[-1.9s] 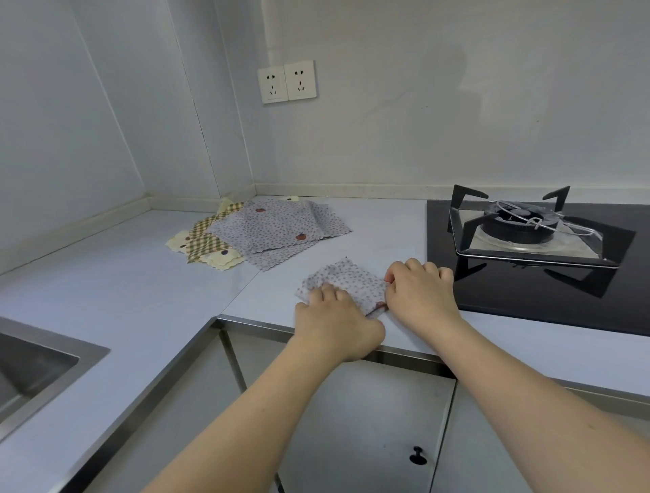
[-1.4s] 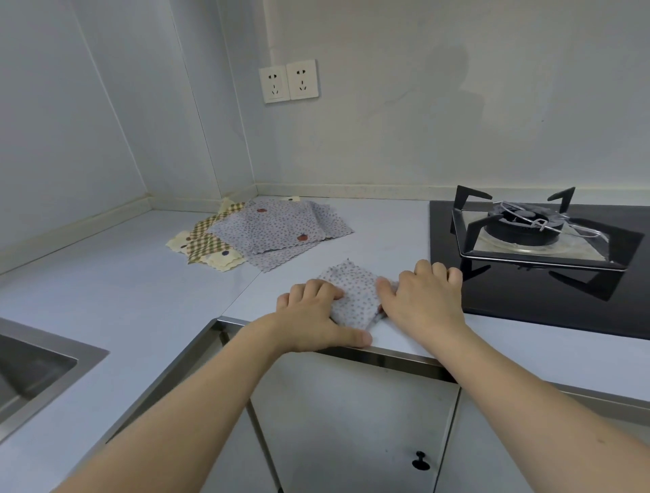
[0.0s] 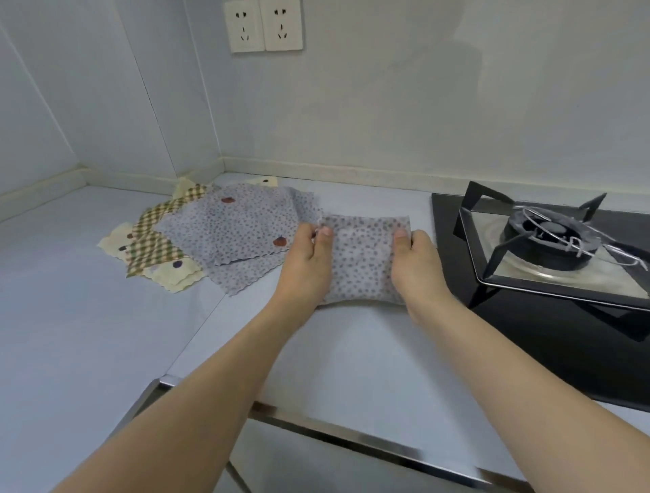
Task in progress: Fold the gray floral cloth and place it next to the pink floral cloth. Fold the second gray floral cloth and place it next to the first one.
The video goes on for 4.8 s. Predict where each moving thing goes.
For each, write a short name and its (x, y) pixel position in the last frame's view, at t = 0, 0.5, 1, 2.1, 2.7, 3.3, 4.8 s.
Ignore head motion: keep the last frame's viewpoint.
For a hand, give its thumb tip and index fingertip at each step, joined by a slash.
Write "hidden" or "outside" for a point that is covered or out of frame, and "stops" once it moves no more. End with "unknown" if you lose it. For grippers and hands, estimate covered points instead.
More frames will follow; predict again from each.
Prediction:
gray floral cloth: (362, 259) (545, 178) outside outside outside outside hidden
left hand: (326, 226)/(324, 245) (510, 101)/(501, 136) outside outside outside outside (265, 231)/(272, 229)
right hand: (403, 228)/(396, 249) (637, 102)/(612, 133) outside outside outside outside (335, 217)/(325, 211)

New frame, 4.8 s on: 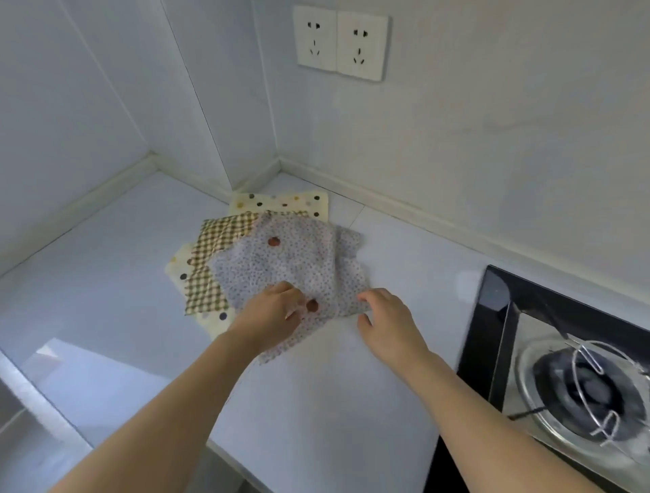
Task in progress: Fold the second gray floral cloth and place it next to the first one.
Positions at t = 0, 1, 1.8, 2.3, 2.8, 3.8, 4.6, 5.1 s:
gray floral cloth: (279, 264) outside outside outside outside outside outside outside
left hand: (298, 311)/(305, 302) (249, 406)/(258, 405) (257, 337)/(271, 338) (252, 416)/(263, 423) (255, 422)/(256, 430) (259, 468)/(249, 460) (262, 396)/(249, 404) (247, 388)/(258, 389)
right hand: (364, 315)/(358, 297) (352, 487)/(354, 459) (409, 394)/(397, 375) (378, 473)/(369, 468) outside/(348, 467) (431, 445)/(414, 435) (333, 383)/(362, 350) (305, 408)/(328, 372)

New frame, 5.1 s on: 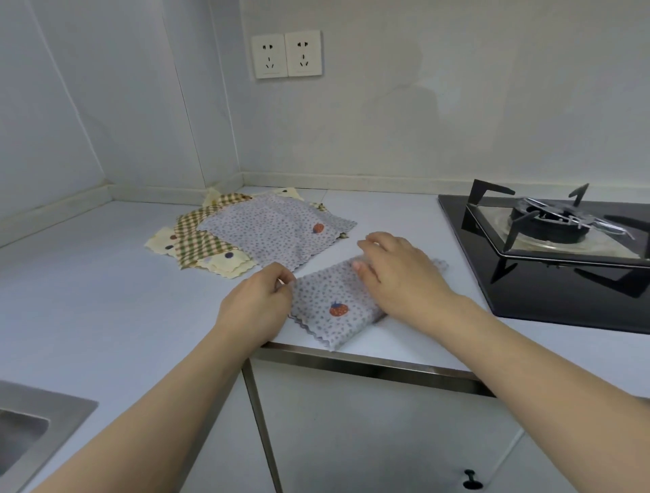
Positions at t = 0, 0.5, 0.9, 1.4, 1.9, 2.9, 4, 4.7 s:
gray floral cloth: (355, 298) (349, 297) (354, 290) (365, 288) (362, 294) (395, 291) (406, 276) (413, 255)
left hand: (284, 280)/(295, 281) (278, 282)/(294, 276) (275, 281)/(295, 273) (275, 304)/(304, 292) (327, 261)/(319, 273) (383, 257)/(373, 248) (403, 239)/(397, 254) (383, 215)/(386, 221)
right hand: (353, 265)/(359, 242) (347, 274)/(362, 241) (344, 303)/(382, 253) (319, 375)/(332, 329) (400, 290)/(402, 304) (428, 269)/(428, 276) (433, 251)/(446, 222) (443, 233)/(436, 245)

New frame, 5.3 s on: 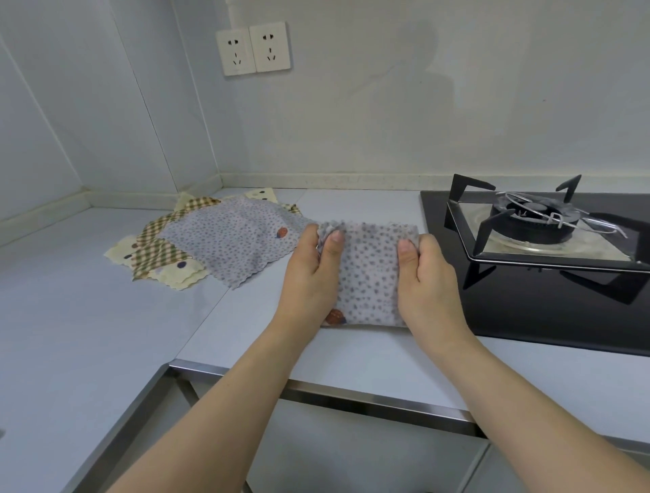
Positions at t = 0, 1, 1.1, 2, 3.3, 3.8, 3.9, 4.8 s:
gray floral cloth: (368, 274) (367, 289) (386, 271) outside outside outside outside outside
left hand: (338, 229)/(334, 249) (340, 237)/(335, 259) (354, 213)/(354, 236) outside outside outside outside outside
right hand: (403, 238)/(403, 259) (402, 242)/(399, 269) (428, 218)/(419, 247) outside outside outside outside outside

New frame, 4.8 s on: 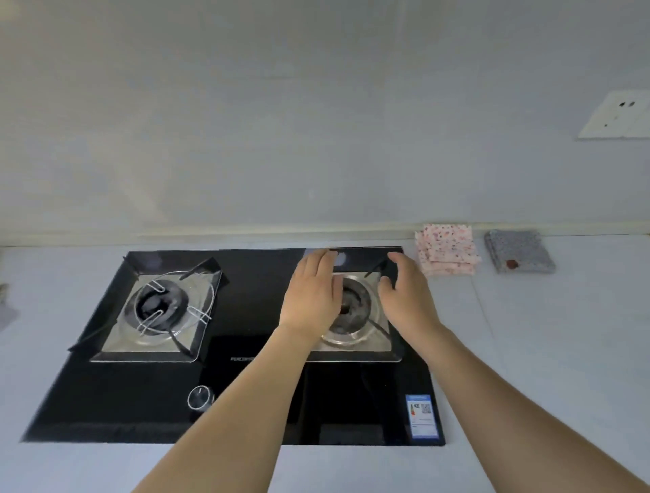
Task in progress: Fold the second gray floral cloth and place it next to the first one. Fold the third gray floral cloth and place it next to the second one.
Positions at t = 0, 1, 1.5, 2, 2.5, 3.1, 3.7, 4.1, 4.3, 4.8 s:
gray floral cloth: outside outside outside outside outside outside (20, 380) (18, 384) (14, 385) (12, 385)
left hand: (336, 274)/(333, 251) outside outside outside outside outside outside outside outside outside
right hand: (385, 275)/(390, 250) (32, 343)/(42, 314) outside outside outside outside outside outside outside outside

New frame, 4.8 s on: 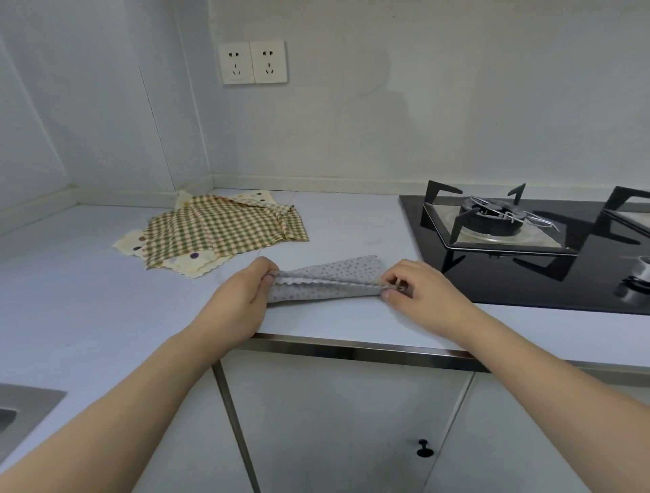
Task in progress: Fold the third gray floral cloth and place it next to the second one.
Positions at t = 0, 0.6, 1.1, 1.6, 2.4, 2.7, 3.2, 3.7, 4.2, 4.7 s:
gray floral cloth: (330, 281) (341, 271) (338, 289) (326, 294) (322, 297) (325, 291) (339, 275) (350, 286) (355, 281) (349, 273)
left hand: (272, 274)/(280, 281) (290, 250)/(280, 273) (274, 273)/(265, 288) (265, 270)/(252, 294) (259, 272)/(262, 289) (243, 292)/(265, 290) (318, 239)/(315, 251) (332, 252)/(330, 261) (376, 300)/(354, 288) (357, 283)/(345, 279)
right hand: (381, 292)/(379, 287) (416, 244)/(407, 251) (374, 225)/(384, 233) (327, 278)/(342, 252) (281, 367)/(304, 284) (285, 336)/(299, 340) (378, 254)/(381, 274) (387, 265)/(395, 277) (384, 269)/(391, 275) (386, 270)/(391, 276)

